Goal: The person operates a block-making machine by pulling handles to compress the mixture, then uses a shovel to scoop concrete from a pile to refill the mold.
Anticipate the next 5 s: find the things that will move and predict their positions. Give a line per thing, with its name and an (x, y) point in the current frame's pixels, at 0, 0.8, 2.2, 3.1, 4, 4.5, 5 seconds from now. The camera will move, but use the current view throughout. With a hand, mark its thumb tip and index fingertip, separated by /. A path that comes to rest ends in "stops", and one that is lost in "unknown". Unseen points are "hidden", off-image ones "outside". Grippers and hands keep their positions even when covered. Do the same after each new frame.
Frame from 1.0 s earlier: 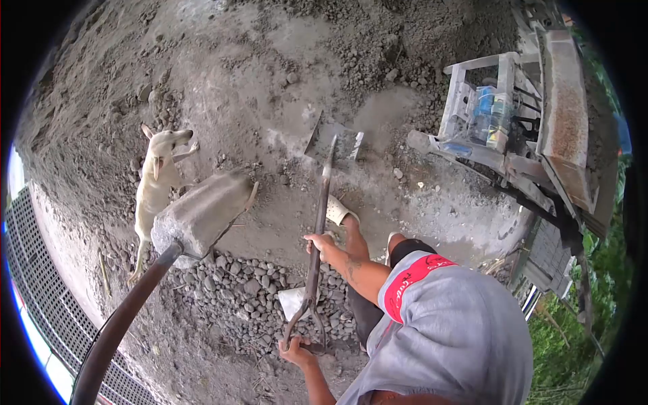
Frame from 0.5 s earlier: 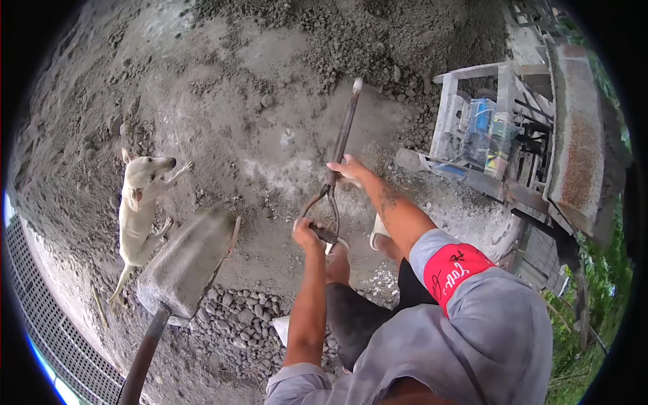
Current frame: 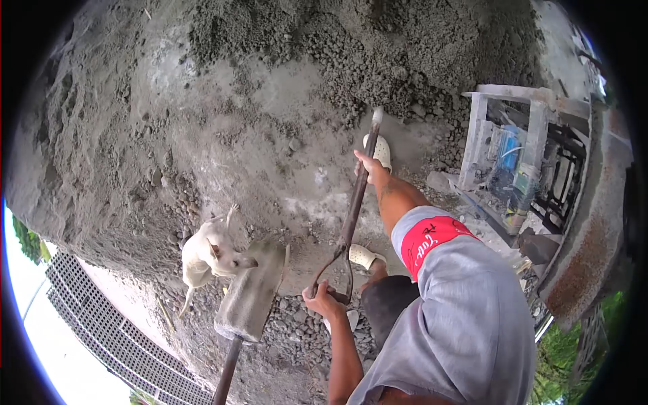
D-handled shovel with dark metal shaft: (362, 179) (387, 156) hidden (349, 181) (340, 160) (362, 116) hidden
left hand: (324, 282)/(318, 285) (294, 354)/(292, 351) outside (301, 301)/(299, 297) (282, 260)/(271, 262) (279, 320)/(270, 320) unknown
right hand: (355, 150)/(356, 157) (408, 214)/(410, 227) unknown

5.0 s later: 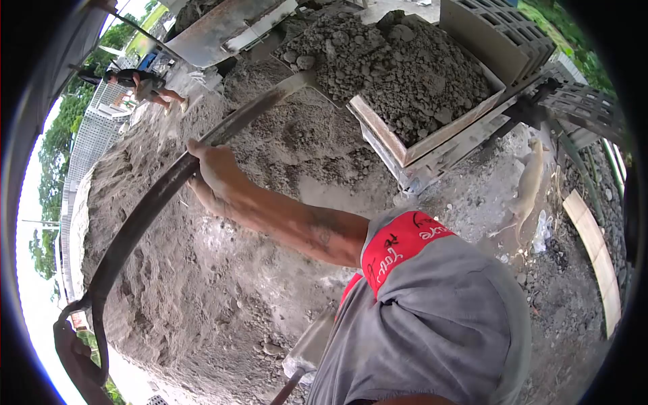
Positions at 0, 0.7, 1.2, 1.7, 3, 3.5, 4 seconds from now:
D-handled shovel with dark metal shaft: (206, 145) (418, 62) hidden hidden (447, 62) hidden hidden
right hand: (192, 144)/(189, 153) (405, 22)/(395, 23) unknown

